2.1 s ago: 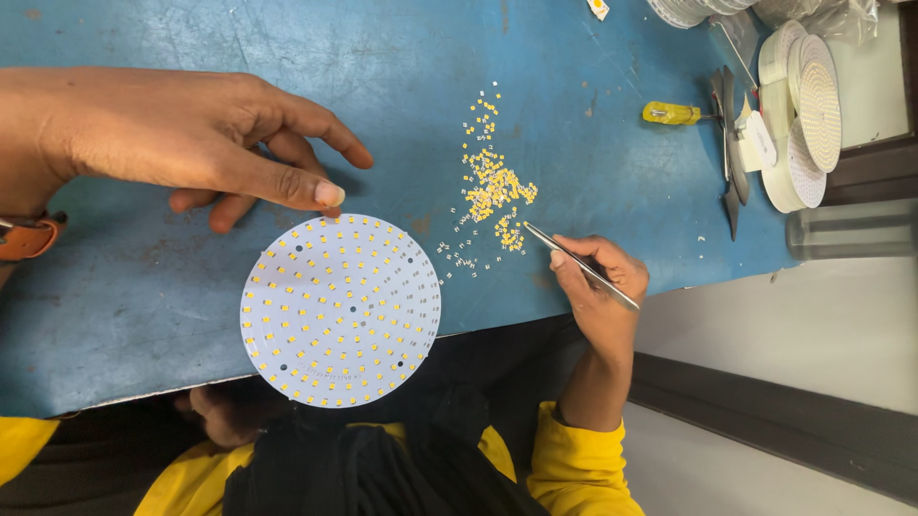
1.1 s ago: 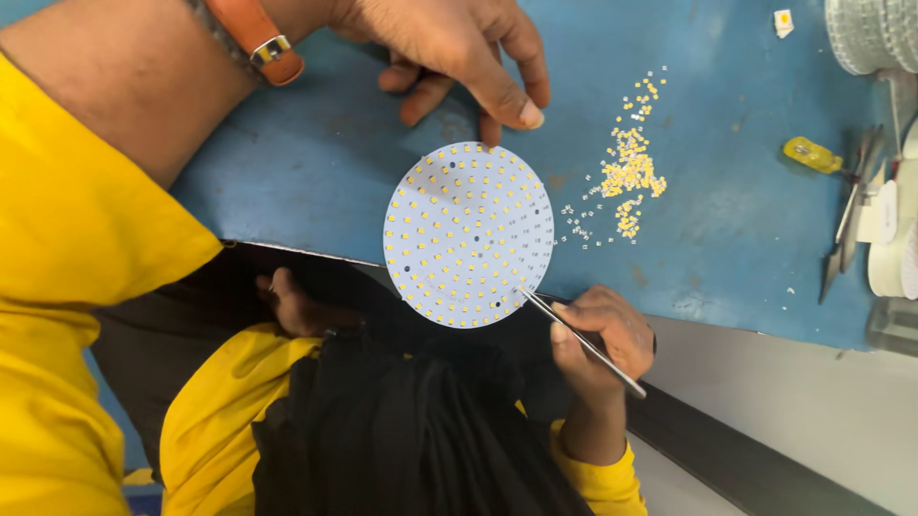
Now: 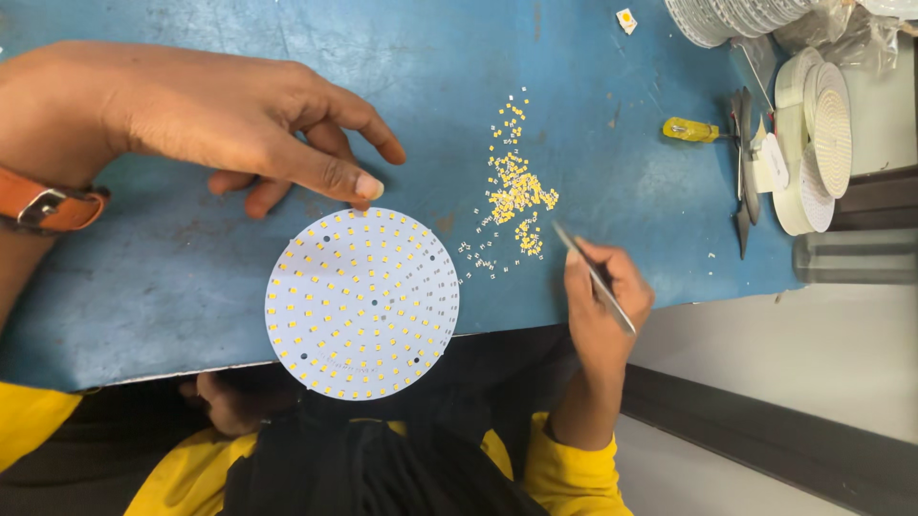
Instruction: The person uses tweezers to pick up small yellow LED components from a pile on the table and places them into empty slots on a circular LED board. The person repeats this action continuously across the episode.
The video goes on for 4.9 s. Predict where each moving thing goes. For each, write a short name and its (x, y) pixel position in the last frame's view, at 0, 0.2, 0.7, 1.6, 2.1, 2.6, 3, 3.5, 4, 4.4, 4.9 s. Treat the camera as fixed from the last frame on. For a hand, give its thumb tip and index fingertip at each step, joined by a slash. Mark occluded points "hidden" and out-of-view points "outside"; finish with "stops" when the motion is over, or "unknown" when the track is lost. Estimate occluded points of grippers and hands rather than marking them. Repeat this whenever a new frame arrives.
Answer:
metal tweezers: (595, 278) (560, 296) (563, 300) (523, 358) (508, 373) (560, 320) (562, 315) (553, 312) (552, 316) (553, 316) (524, 346)
left hand: (389, 207)/(384, 151) (388, 211)/(386, 154) (390, 218)/(384, 159) (356, 195)/(368, 159) (356, 201)/(373, 157) (362, 200)/(382, 156) (385, 210)/(382, 158) (382, 208)/(380, 155) (378, 201)/(384, 154) (369, 197)/(377, 154) (357, 194)/(374, 153)
right hand: (575, 251)/(579, 245) (537, 270)/(548, 258) (531, 285)/(541, 270) (482, 348)/(495, 335) (471, 360)/(486, 349) (532, 296)/(543, 290) (530, 299)/(542, 286) (520, 298)/(534, 283) (516, 305)/(528, 287) (518, 303)/(529, 289) (486, 345)/(496, 330)

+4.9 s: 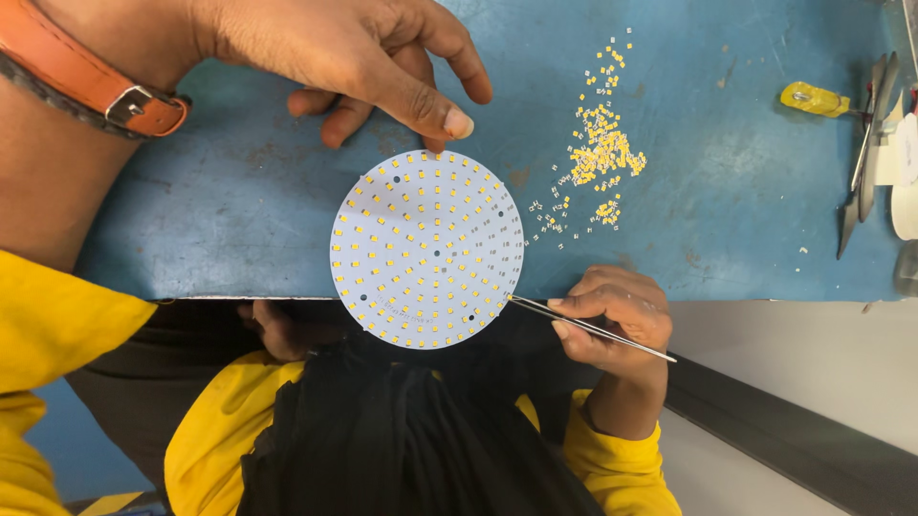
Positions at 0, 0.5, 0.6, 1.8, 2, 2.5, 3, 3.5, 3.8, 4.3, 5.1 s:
metal tweezers: (592, 328) (623, 315) (654, 265) (629, 271) (634, 263) (593, 321) (600, 303) (592, 310) (649, 262) (642, 259) (598, 290)
left hand: (449, 135)/(466, 93) (460, 141)/(470, 98) (465, 146)/(478, 98) (479, 154)/(482, 94) (479, 153)/(478, 91) (449, 136)/(468, 94) (453, 134)/(467, 86) (452, 141)/(472, 95) (467, 142)/(480, 93) (468, 144)/(476, 90) (445, 131)/(463, 93)
right hand: (550, 320)/(564, 306) (582, 304)/(590, 282) (618, 240)/(627, 235) (591, 255)/(603, 236) (598, 251)/(612, 230) (551, 317)/(560, 299) (560, 300)/(570, 276) (549, 305)/(559, 282) (617, 243)/(626, 232) (608, 242)/(617, 227) (554, 287)/(560, 260)

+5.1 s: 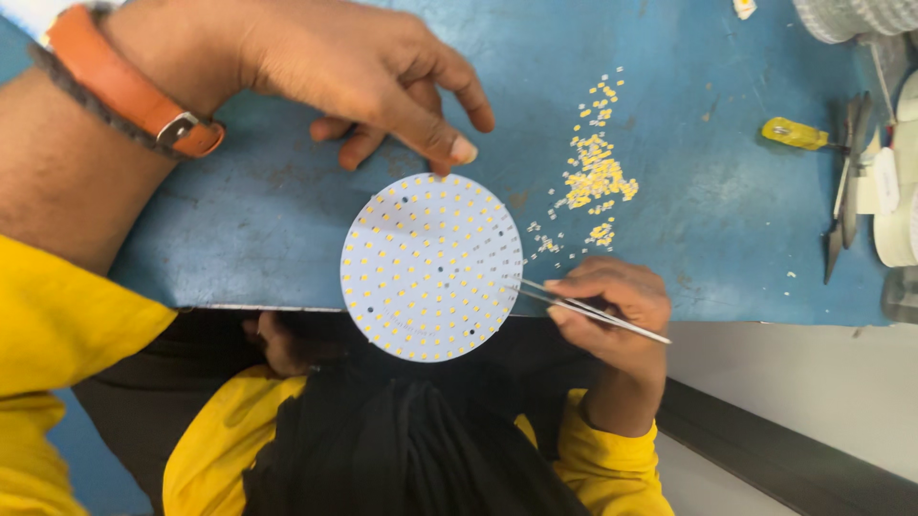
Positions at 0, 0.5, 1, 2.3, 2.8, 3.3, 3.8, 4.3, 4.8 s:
metal tweezers: (594, 312) (624, 294) (623, 295) (622, 291) (625, 288) (602, 319) (610, 312) (620, 298) (587, 330)
left hand: (455, 163)/(471, 127) (476, 172)/(479, 121) (478, 175)/(477, 124) (477, 172)/(485, 123) (477, 170)/(480, 118) (448, 159)/(475, 118) (462, 159)/(473, 115) (458, 148)/(478, 115) (459, 150)/(471, 109)
right hand: (553, 309)/(559, 284) (594, 282)/(607, 267) (587, 282)/(603, 261) (588, 281)/(601, 261) (593, 277)/(603, 258) (563, 315)/(572, 302) (573, 310)/(582, 294) (583, 290)/(593, 278) (545, 322)/(560, 303)

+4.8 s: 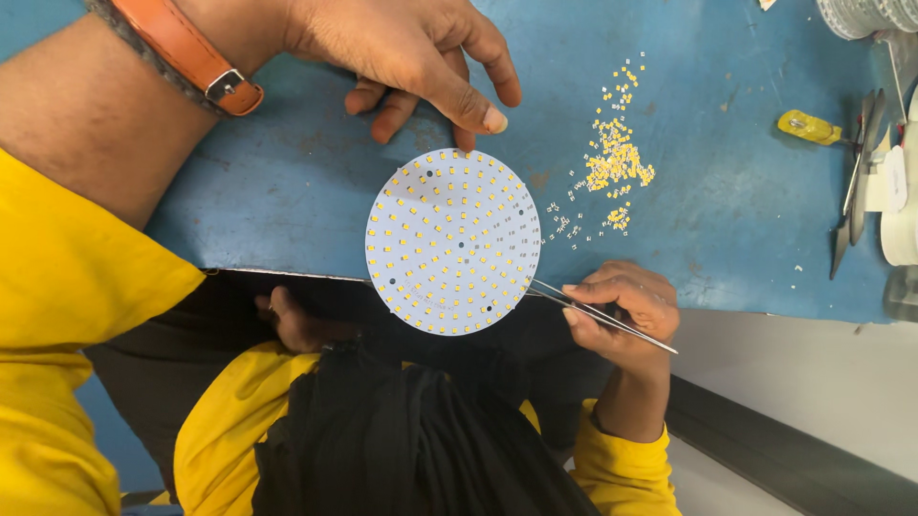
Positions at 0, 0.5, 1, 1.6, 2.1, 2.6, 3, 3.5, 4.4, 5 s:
metal tweezers: (602, 317) (609, 314) (626, 310) (628, 301) (674, 304) (689, 477) outside (702, 424) (808, 266) (793, 296)
round white LED board with yellow chips: (453, 241) (453, 241) (453, 241) (453, 241) (453, 241) (527, 403) outside (567, 462) stops
left hand: (487, 132)/(496, 94) (487, 134)/(499, 95) (489, 133)/(498, 89) (482, 132)/(495, 90) (519, 78)/(508, 79) (639, 127)/(581, 131) outside (355, 35)/outside (259, 70)/(204, 25) outside
right hand: (561, 307)/(576, 290) (568, 304)/(581, 288) (592, 301)/(601, 285) (594, 290)/(603, 274) (648, 286)/(645, 274) (688, 459)/(677, 482) outside (700, 393)/(689, 396) (809, 232)/(789, 228) (807, 279)/(789, 268)

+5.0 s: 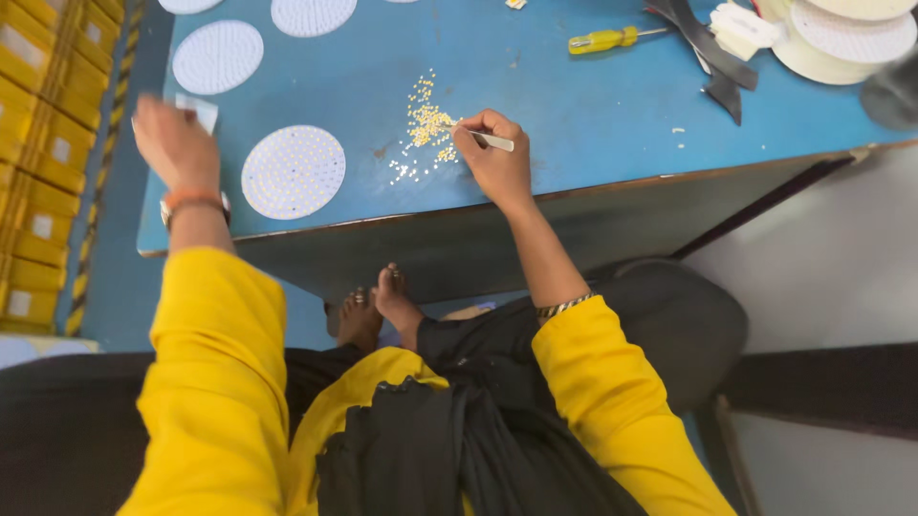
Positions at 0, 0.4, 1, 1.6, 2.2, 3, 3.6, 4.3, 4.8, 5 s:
metal tweezers: (482, 136) (497, 128) (382, 241) (483, 170) (385, 151) (467, 111) (436, 229) (429, 205) (431, 215) (432, 218)
round white LED board with yellow chips: (293, 172) (293, 172) (293, 172) (293, 172) (203, 167) (270, 180) (287, 197) (313, 206) (328, 222) (328, 222)
small white silica gel packet: (197, 113) outside (457, 63) stops
pile of small yellow LED chips: (429, 125) (429, 125) (429, 125) (429, 125) (415, 149) (457, 135) stops
left hand: (189, 109)/(192, 103) outside (376, 241)/(386, 240) (223, 147)/(222, 139) (207, 144)/(245, 148) (208, 205)/(250, 182) (276, 162)/(283, 141) (283, 184)/(295, 149) (283, 186)/(298, 156) (284, 187)/(299, 157)
right hand: (454, 120)/(460, 123) (473, 125)/(475, 114) (371, 252)/(370, 227) (479, 163)/(468, 153) (381, 152)/(369, 157) (460, 100)/(455, 96) (425, 232)/(427, 220) (418, 203)/(423, 194) (422, 214)/(423, 204) (423, 216)/(424, 205)

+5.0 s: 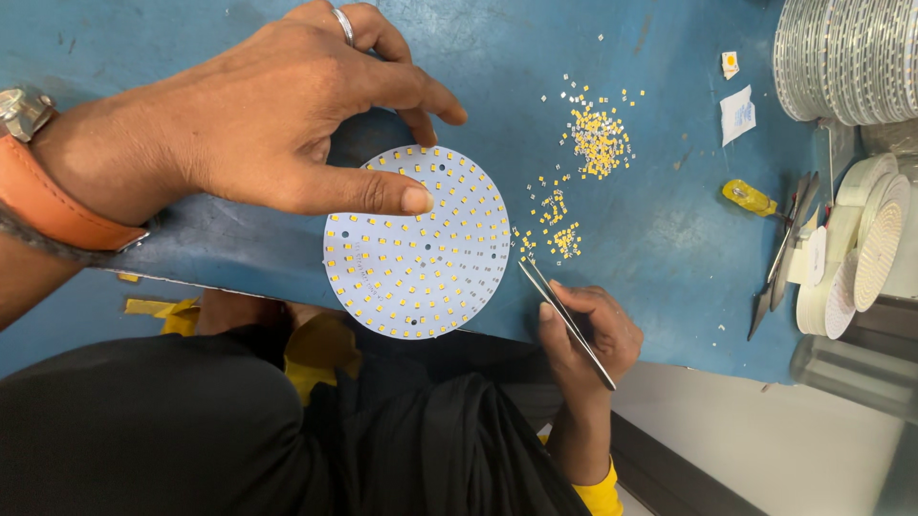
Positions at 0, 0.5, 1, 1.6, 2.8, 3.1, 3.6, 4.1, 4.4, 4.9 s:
metal tweezers: (568, 324) (564, 327) (544, 340) (521, 329) (581, 285) (585, 286) (546, 314) (534, 316) (557, 314) (595, 290)
left hand: (416, 206)/(450, 118) (415, 211)/(444, 121) (403, 217)/(453, 109) (406, 210)/(460, 88) (410, 203)/(460, 92) (408, 203)/(455, 95) (402, 205)/(453, 97) (406, 206)/(449, 103) (397, 206)/(450, 107) (407, 208)/(455, 111)
right hand: (548, 300)/(561, 289) (540, 307)/(553, 291) (515, 318)/(530, 310) (493, 310)/(502, 301) (554, 269)/(568, 250) (561, 267)/(571, 250) (514, 307)/(522, 288) (497, 304)/(506, 283) (520, 308)/(528, 287) (568, 271)/(578, 256)

